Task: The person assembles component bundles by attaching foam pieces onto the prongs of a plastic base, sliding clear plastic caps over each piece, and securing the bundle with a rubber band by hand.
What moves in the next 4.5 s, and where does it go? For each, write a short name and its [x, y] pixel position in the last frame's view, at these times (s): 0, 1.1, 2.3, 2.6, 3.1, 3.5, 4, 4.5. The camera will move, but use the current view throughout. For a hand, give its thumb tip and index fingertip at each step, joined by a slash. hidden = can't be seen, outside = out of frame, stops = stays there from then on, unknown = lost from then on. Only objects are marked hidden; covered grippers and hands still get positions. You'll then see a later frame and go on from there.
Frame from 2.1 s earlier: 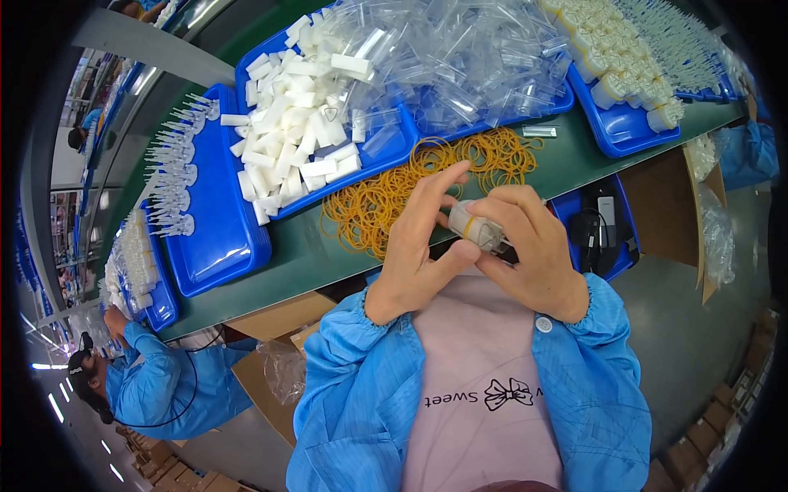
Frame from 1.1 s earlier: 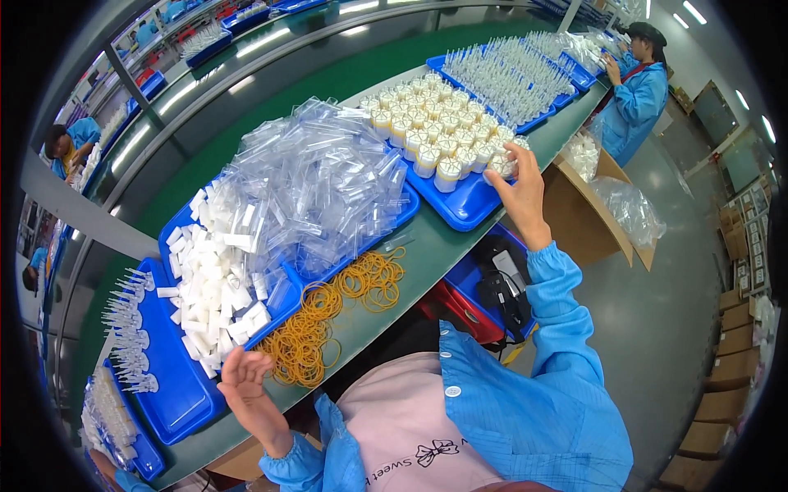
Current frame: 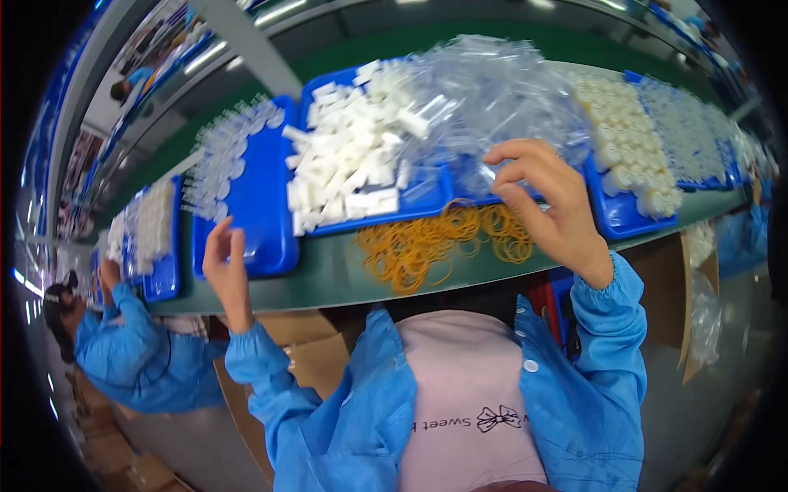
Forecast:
pronged plastic base: [213, 210] [203, 215] [404, 263] [417, 271] [424, 280] [420, 280] [422, 268] [438, 256]
white foam piece: hidden hidden [420, 182] [429, 215] [431, 266] [433, 262] [436, 252] [450, 236]
white foam piece: hidden hidden [444, 169] [456, 187] [463, 229] [476, 166] [458, 214] [460, 240]
left hand: [237, 233]/[230, 221] [204, 213]/[195, 204] [404, 276]/[397, 261] [411, 281]/[409, 267] [422, 288]/[413, 270] [409, 291]/[403, 273] [407, 269]/[414, 254] [416, 284]/[437, 266]
right hand: [509, 189]/[503, 169] [414, 138]/[406, 108] [417, 178]/[409, 164] [428, 182]/[425, 199] [434, 247]/[437, 253] [462, 181]/[445, 159] [468, 215]/[435, 194] [463, 216]/[453, 228]

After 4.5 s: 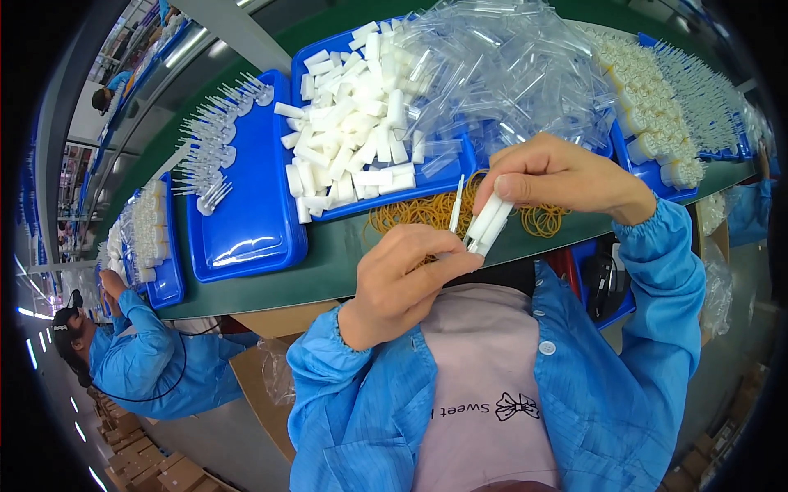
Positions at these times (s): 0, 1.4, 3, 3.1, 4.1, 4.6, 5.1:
pronged plastic base: [469, 240] [410, 242] [424, 248] [426, 248] [393, 234] [396, 239] [406, 242]
white foam piece: [483, 218] [417, 221] hidden hidden hidden hidden hidden
white foam piece: [496, 224] [429, 227] hidden hidden hidden hidden hidden
white foam piece: hidden hidden [440, 175] [443, 175] [392, 211] [400, 216] hidden
white foam piece: hidden hidden hidden hidden hidden [396, 148] [409, 177]
left hand: [446, 273]/[471, 255] [398, 255]/[394, 237] [416, 265]/[422, 249] [417, 266]/[425, 250] [384, 247]/[377, 231] [385, 247]/[383, 235] [398, 255]/[402, 243]
right hand: [500, 197]/[485, 208] [418, 103]/[407, 94] [446, 165]/[435, 157] [447, 166]/[438, 157] [389, 143]/[385, 126] [384, 126]/[396, 138] [374, 150]/[404, 159]

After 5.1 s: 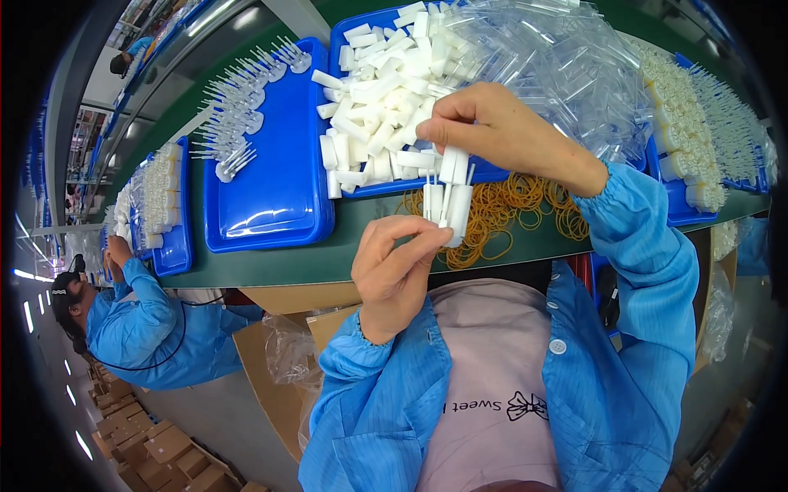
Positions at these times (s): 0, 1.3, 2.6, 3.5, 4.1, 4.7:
pronged plastic base: [445, 230] [446, 255] [446, 231] [459, 250] [411, 226] [402, 221]
white foam piece: [454, 164] [452, 235] hidden hidden hidden hidden
white foam piece: hidden hidden [438, 127] [446, 227] hidden hidden
left hand: [433, 243]/[442, 230] [433, 260]/[412, 244] [436, 245]/[436, 229] [446, 261]/[438, 250] [415, 233]/[408, 177] [360, 210]/[395, 172]
right hand: [422, 130]/[450, 144] [460, 218]/[466, 213] [419, 127]/[420, 117] [446, 214]/[461, 205] [480, 138]/[478, 130] [493, 159]/[489, 143]

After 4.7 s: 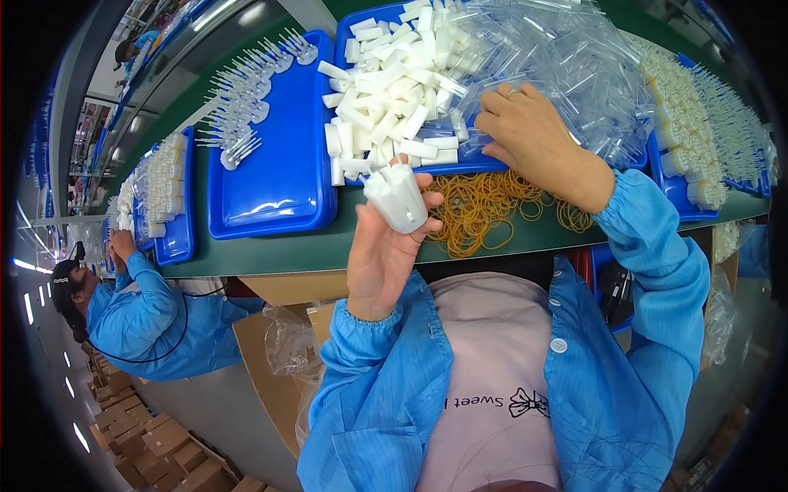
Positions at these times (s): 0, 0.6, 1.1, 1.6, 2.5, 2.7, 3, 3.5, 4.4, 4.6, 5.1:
pronged plastic base: [403, 208] [422, 199] [438, 203] [492, 234] [495, 231] [496, 230] [497, 242] [492, 255] [496, 224] [500, 226] [510, 229]
clear plastic cap: hidden [529, 190] [537, 205] [575, 219] [564, 228] [561, 229] [558, 238] [547, 252] [551, 223] [560, 221] [563, 229]
left hand: [361, 195]/[397, 160] [397, 193]/[408, 156] [422, 202]/[426, 165] [505, 259]/[494, 207] [509, 257]/[497, 216] [506, 255]/[497, 217] [494, 249]/[496, 216] [491, 255]/[500, 228] [505, 249]/[504, 216] [506, 251]/[484, 195] [503, 254]/[490, 213]
right hand: [493, 149]/[490, 133] [540, 198]/[537, 168] [560, 206]/[560, 183] [569, 235]/[584, 178] [556, 242]/[562, 205] [556, 241]/[567, 203] [554, 249]/[572, 215] [552, 261]/[562, 250] [560, 231]/[562, 207] [571, 223]/[573, 202] [577, 233]/[589, 215]

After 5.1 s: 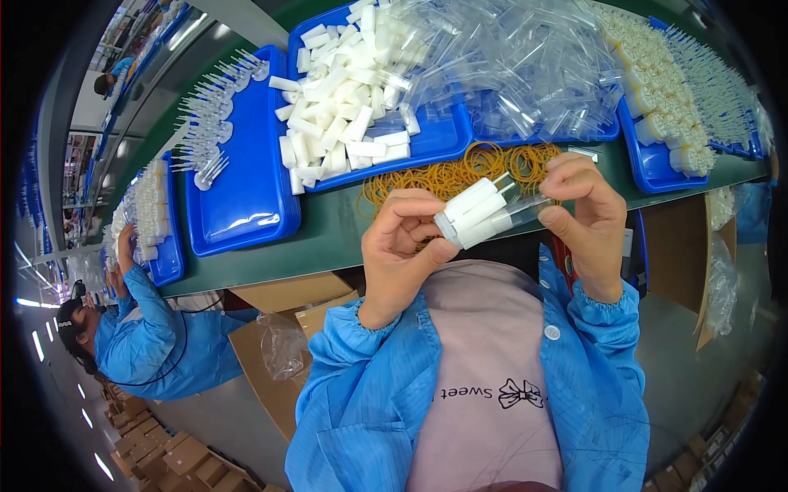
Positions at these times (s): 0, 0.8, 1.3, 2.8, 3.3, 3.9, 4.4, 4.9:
pronged plastic base: [462, 220] [449, 207] [443, 205] [490, 231] [495, 236] [482, 226] [472, 208] [488, 226]
clear plastic cap: [520, 214] [485, 213] [477, 211] hidden hidden hidden hidden hidden
clear plastic cap: hidden hidden hidden [533, 198] [538, 204] [535, 210] [528, 205] [517, 236]
left hand: [457, 246]/[440, 206] [437, 231]/[426, 195] [425, 227]/[415, 189] [479, 264]/[493, 222] [481, 270]/[497, 221] [475, 260]/[466, 213] [464, 230]/[445, 185] [483, 259]/[461, 215]
right hand: [536, 217]/[547, 197] [533, 214]/[531, 188] [517, 212]/[514, 195] [552, 179]/[557, 178] [554, 182]/[559, 180] [548, 197]/[554, 195] [553, 198]/[557, 185] [534, 236]/[545, 224]

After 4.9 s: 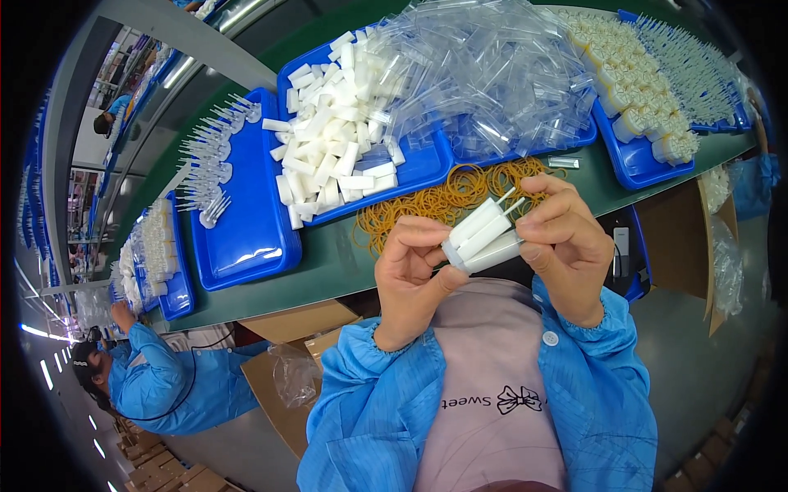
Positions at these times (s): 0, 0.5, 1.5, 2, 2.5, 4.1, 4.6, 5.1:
pronged plastic base: [469, 245] [442, 220] [468, 239] [473, 237] [475, 235] [483, 253] [466, 240] [447, 226]
clear plastic cap: [564, 162] [565, 164] [532, 212] [544, 198] [532, 214] [512, 257] [496, 250] hidden
left hand: [467, 275]/[443, 237] [428, 243]/[415, 210] [461, 270]/[442, 220] [462, 272]/[456, 228] [467, 269]/[477, 226] [472, 281]/[455, 241] [455, 266]/[442, 223] [424, 241]/[424, 206]
right hand: [513, 249]/[521, 236] [581, 171]/[578, 155] [564, 205]/[558, 188] [570, 188]/[561, 182] [562, 194]/[552, 191] [524, 265]/[537, 248] [557, 195]/[556, 177] [566, 143]/[564, 125]

